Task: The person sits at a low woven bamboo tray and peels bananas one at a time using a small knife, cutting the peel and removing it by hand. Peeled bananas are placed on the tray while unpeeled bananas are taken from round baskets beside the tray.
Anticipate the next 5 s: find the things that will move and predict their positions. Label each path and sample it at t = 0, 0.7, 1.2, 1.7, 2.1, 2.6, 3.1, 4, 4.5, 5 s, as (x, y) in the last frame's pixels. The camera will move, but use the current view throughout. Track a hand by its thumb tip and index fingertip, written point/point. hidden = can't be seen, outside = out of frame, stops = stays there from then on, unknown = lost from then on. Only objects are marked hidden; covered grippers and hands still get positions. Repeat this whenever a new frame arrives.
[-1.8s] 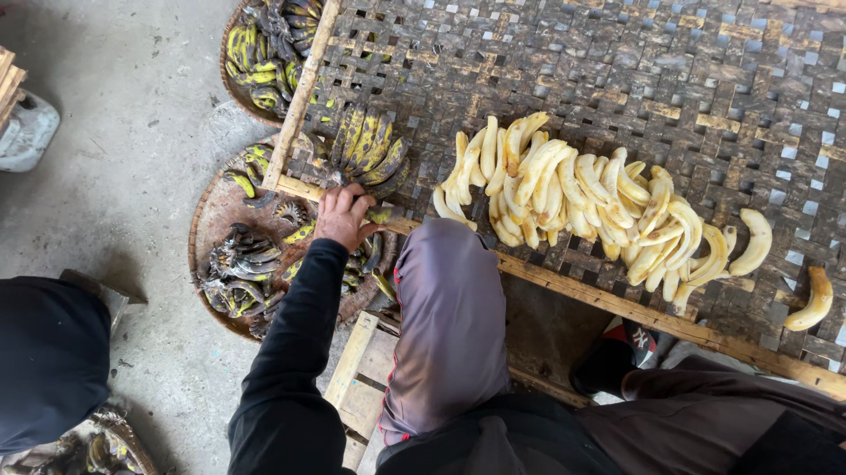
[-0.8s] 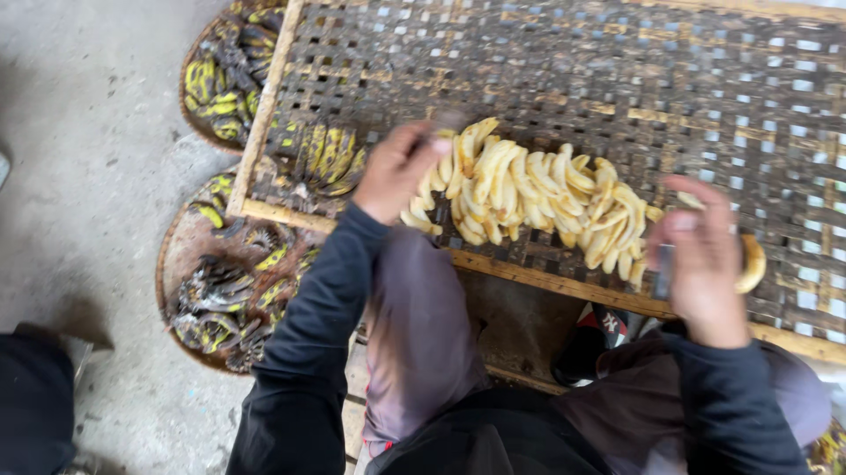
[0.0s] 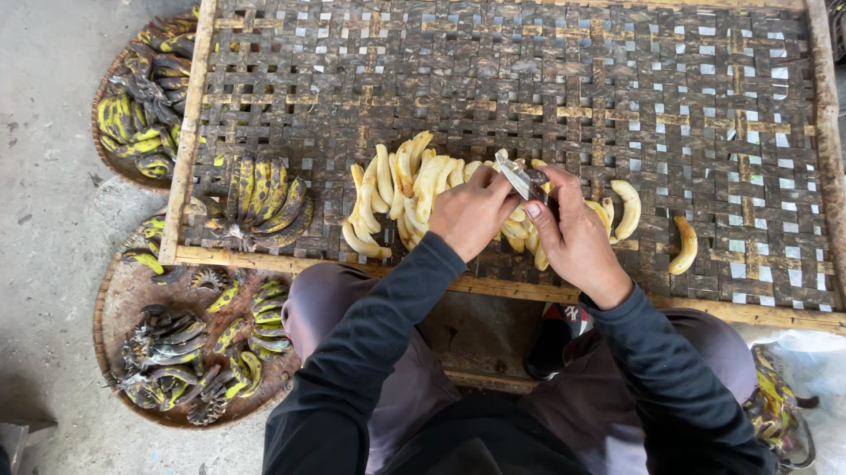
small knife: (518, 181) (589, 208) (609, 184) (553, 206) (579, 214) (629, 204) hidden hidden (477, 226) (482, 216)
banana: (516, 175) (524, 171) (459, 162) (511, 202) (515, 224) (540, 209) (482, 200) (460, 184) (459, 183) (477, 201)
banana peel: hidden hidden hidden hidden (534, 221) (581, 198) outside hidden hidden hidden
left hand: (517, 199)/(507, 179) (526, 185)/(531, 157) (429, 140)/(469, 138) (487, 180)/(531, 168) (512, 183)/(521, 173) (548, 205)/(541, 172) (454, 160)/(486, 152) (423, 154)/(448, 149) (417, 155)/(443, 150) (445, 163)/(469, 166)
right hand: (534, 208)/(548, 171) (598, 172)/(586, 180) (595, 190)/(604, 177) (531, 213)/(537, 209) (550, 214)/(558, 210) (617, 190)/(617, 192) outside (537, 242)/(530, 206) (484, 234)/(487, 195) (492, 230)/(496, 194)

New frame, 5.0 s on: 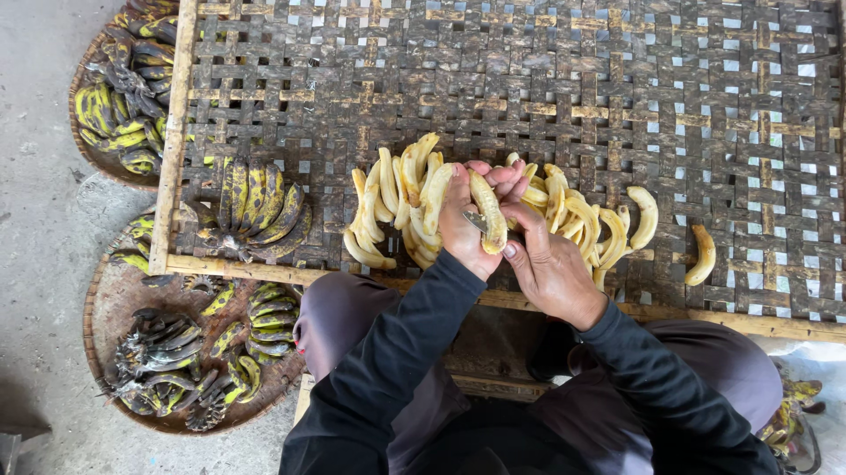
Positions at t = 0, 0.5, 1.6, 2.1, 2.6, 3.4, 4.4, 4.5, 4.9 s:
small knife: (494, 230) (505, 221) (758, 140) hidden hidden (550, 218) (585, 227) (601, 223) (801, 225)
banana: (488, 211) (503, 239) (620, 184) (633, 156) stops
banana: (223, 195) (223, 195) (223, 195) (216, 199) (203, 222) (533, 206) (538, 211) (517, 185) (491, 192)
left hand: (453, 169)/(480, 173) (484, 186)/(507, 199) (628, 131)/(598, 115) (228, 165)/(204, 160) (209, 192)/(210, 204) (528, 220)/(527, 174) (541, 213)/(537, 175) (507, 182)/(484, 145) (460, 155)/(474, 158)
right hand: (505, 244)/(510, 207) (516, 237)/(521, 202) (757, 165)/(769, 140) (716, 174)/(715, 163) (705, 164)/(701, 156) (559, 238)/(566, 186) (597, 199)/(576, 202) (612, 192)/(589, 193) (796, 228)/(774, 214)

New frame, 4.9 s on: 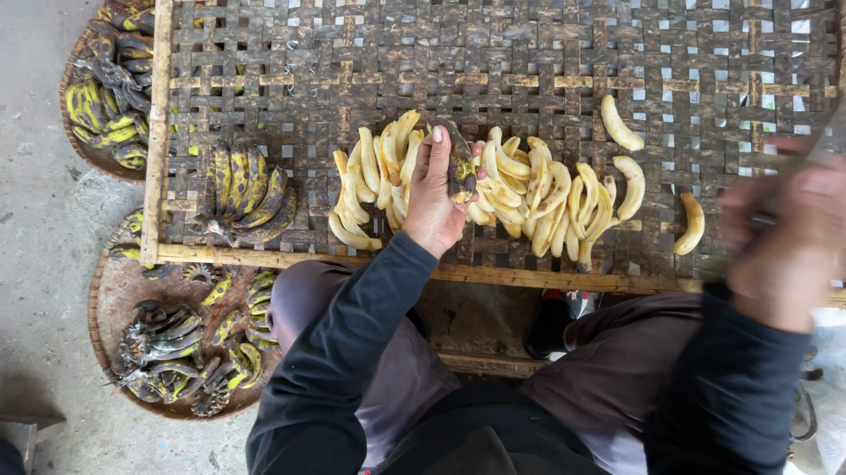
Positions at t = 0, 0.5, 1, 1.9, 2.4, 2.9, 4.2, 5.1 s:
small knife: (787, 185) (637, 213) (502, 238) (689, 143) (543, 201) (545, 201) hidden (474, 237)
banana: (457, 161) (472, 174) (482, 191) (505, 218) (499, 212) (506, 212) (453, 187) (454, 184)
left hand: (437, 130)/(453, 134) (459, 144)/(477, 150) (462, 164)/(487, 177) (492, 190)/(522, 181) (480, 183)/(500, 165) (488, 188)/(508, 162) (432, 148)/(444, 147) (429, 149)/(441, 139)
right hand: (780, 188)/(760, 176) (817, 339)/(838, 348) (481, 254)/(487, 208) (665, 146)/(658, 143) (501, 218)/(513, 206) (517, 214)/(514, 219) unknown

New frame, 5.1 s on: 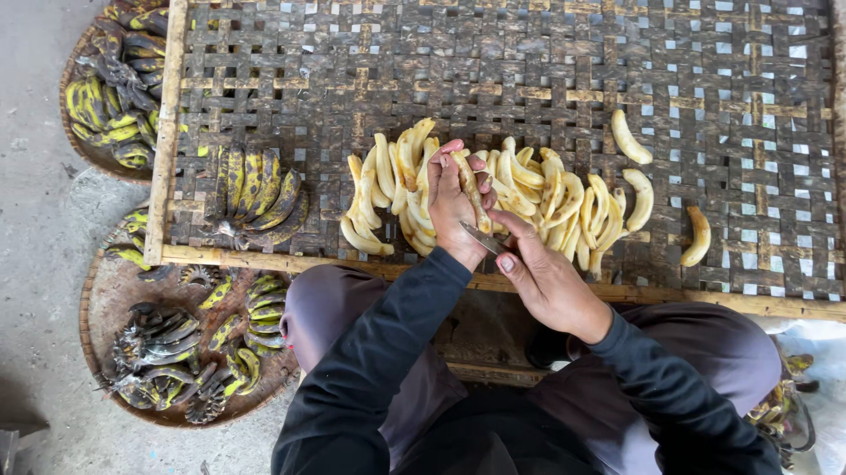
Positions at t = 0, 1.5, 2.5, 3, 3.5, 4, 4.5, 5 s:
small knife: (492, 244) (507, 201) (658, 124) (656, 129) (638, 135) (534, 191) (535, 193) (566, 208)
banana: (472, 191) (498, 226) (641, 146) (631, 155) stops
banana: (219, 183) (219, 183) (219, 183) (216, 191) (192, 149) (531, 183) stops
left hand: (445, 156)/(457, 147) (484, 189)/(507, 180) (221, 148)/(206, 151) (241, 184)/(223, 174) (220, 141)/(210, 134) (526, 203)/(520, 161) (524, 208)/(523, 179) (518, 208)/(530, 182)
right hand: (501, 258)/(496, 213) (520, 219)/(510, 188) (640, 147)/(670, 123) (641, 150)/(669, 128) (633, 143)/(640, 124) (543, 208)/(541, 166) (543, 210)/(543, 178) (572, 179)/(553, 191)

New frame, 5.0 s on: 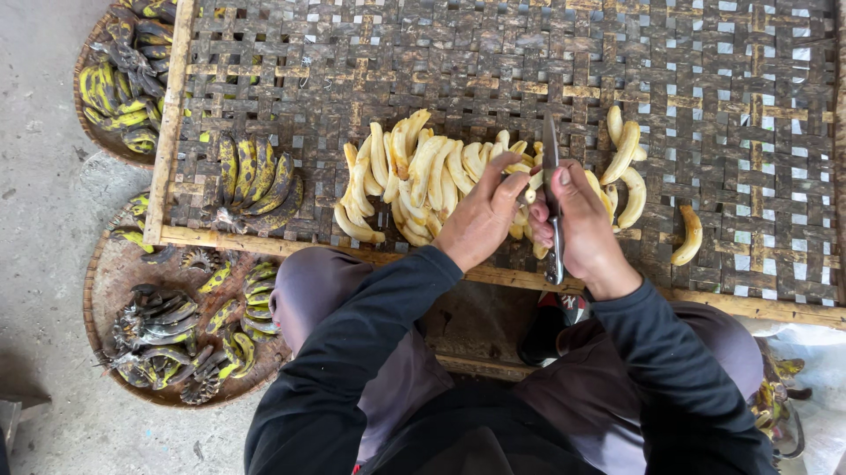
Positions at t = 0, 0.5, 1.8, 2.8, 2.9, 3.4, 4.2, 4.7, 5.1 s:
small knife: (554, 201) (571, 197) (558, 191) hidden hidden hidden (486, 227) (474, 224) (475, 227)
banana: (518, 172) (455, 143) (507, 208) (479, 185) (479, 185) (473, 185) (454, 176) (466, 185) (464, 188)
banana peel: hidden hidden (524, 204) (829, 377) (786, 377) hidden hidden hidden hidden
left hand: (509, 201)/(520, 174) (460, 150)/(435, 110) (497, 185)/(513, 180) (467, 153)/(478, 149) (467, 151)/(479, 146) (456, 151)/(471, 147) (433, 150)/(445, 144) (441, 154)/(454, 152) (439, 155)/(455, 158)
right hand: (560, 172)/(542, 183) (574, 169)/(562, 168) (532, 191)/(531, 187) (828, 360)/outside (805, 360)/(824, 381) outside (502, 242)/(499, 202) (484, 234)/(485, 196) (487, 240)/(487, 200)

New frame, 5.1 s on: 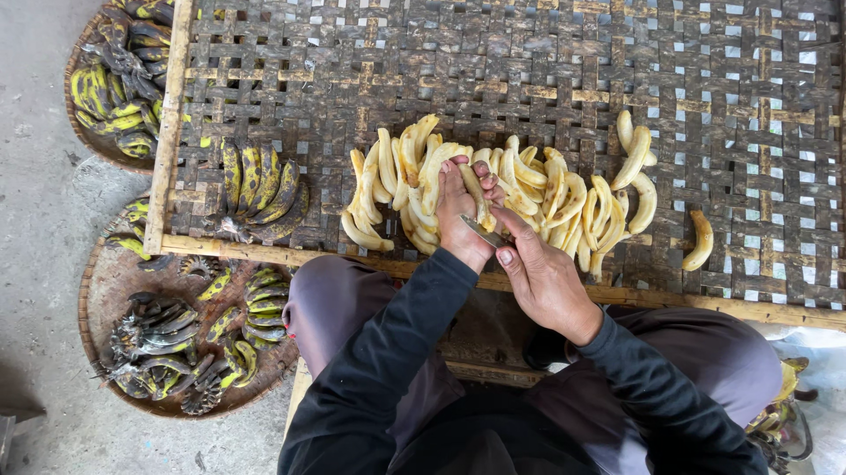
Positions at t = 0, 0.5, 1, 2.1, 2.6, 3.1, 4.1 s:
small knife: (489, 236) (489, 232) (497, 216) (546, 221) (601, 219) (716, 220) hidden
banana: (476, 195) (478, 198) (496, 216) (518, 233) (599, 227) (680, 201) (680, 202)
banana: (231, 175) (231, 175) (231, 175) (231, 175) (231, 175) (207, 180) (159, 190)
left hand: (448, 160)/(464, 164) (450, 163)/(468, 168) (470, 172)/(490, 177) (485, 192)/(505, 189) (542, 195)/(543, 173) (242, 130)/(232, 124) (177, 166)/(149, 181)
right hand: (501, 249)/(501, 208) (501, 243)/(498, 207) (509, 232)/(511, 195) (543, 213)/(533, 195) (610, 220)/(585, 205) (699, 173)/(723, 173) (715, 174)/(724, 157)

